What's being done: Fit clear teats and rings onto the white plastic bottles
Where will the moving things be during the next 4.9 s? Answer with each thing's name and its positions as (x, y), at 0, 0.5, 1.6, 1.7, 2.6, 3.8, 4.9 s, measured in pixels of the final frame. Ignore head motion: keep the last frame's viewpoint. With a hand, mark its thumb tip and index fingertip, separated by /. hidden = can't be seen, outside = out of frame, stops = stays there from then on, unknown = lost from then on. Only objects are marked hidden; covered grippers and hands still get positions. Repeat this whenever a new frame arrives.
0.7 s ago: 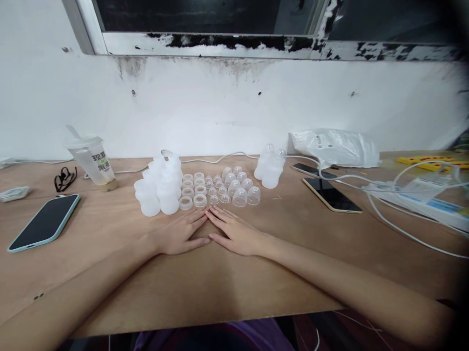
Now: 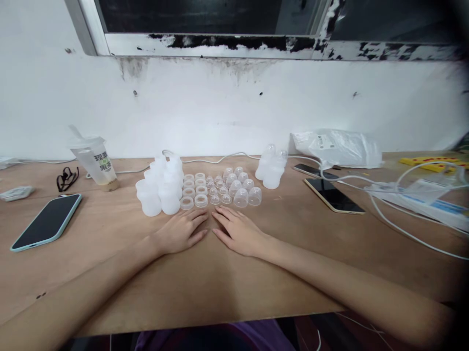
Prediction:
clear plastic screw ring: (201, 201) (204, 209) (200, 206) (201, 207) (201, 209) (209, 216) (208, 215)
clear silicone teat: (215, 199) (214, 197) (219, 200) (220, 200) (213, 204) (210, 214) (208, 213)
left hand: (206, 232)/(211, 217) (207, 220)/(209, 208) (205, 212)/(201, 200) (205, 213)/(201, 200) (205, 215)/(199, 204) (207, 224)/(208, 213) (204, 219)/(204, 214)
right hand: (215, 230)/(211, 215) (215, 199)/(214, 196) (221, 202)/(216, 195) (220, 202)/(216, 196) (221, 207)/(210, 197) (211, 217)/(204, 200) (211, 220)/(204, 207)

